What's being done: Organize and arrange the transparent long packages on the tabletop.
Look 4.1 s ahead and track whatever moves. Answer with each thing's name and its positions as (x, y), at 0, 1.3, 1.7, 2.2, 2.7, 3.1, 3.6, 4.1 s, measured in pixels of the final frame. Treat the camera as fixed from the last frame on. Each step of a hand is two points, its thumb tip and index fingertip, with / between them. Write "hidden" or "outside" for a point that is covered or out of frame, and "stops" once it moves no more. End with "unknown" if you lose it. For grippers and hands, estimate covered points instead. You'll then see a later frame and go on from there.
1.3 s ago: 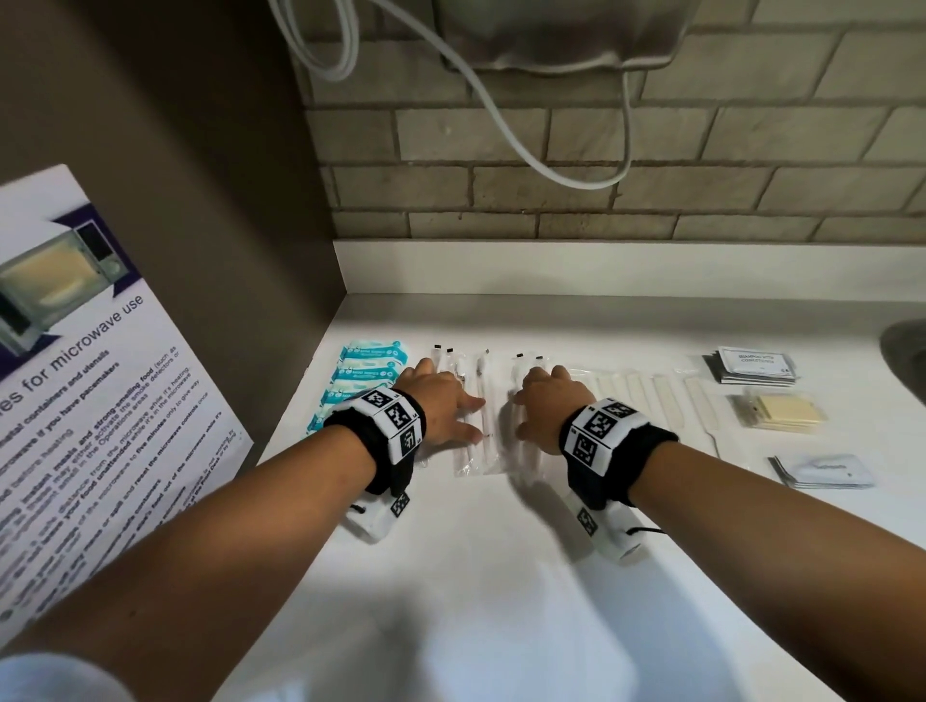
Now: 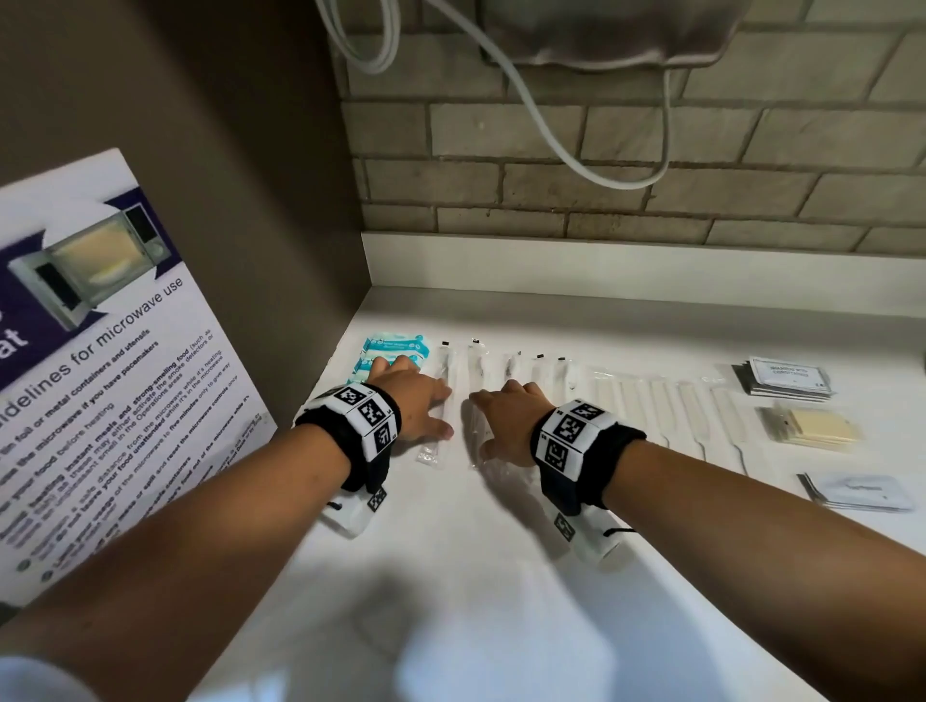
left hand: (455, 435)/(445, 398) (518, 448)/(513, 403) (543, 444)/(534, 401) (551, 455)/(543, 404) (546, 454)/(540, 404) (543, 458)/(542, 404) (523, 451)/(515, 398) (520, 455)/(515, 400)
right hand: (478, 449)/(477, 401) (537, 462)/(534, 408) (554, 439)/(565, 401) (573, 452)/(576, 417) (571, 448)/(579, 424) (573, 450)/(580, 426) (535, 430)/(532, 388) (528, 456)/(531, 418)

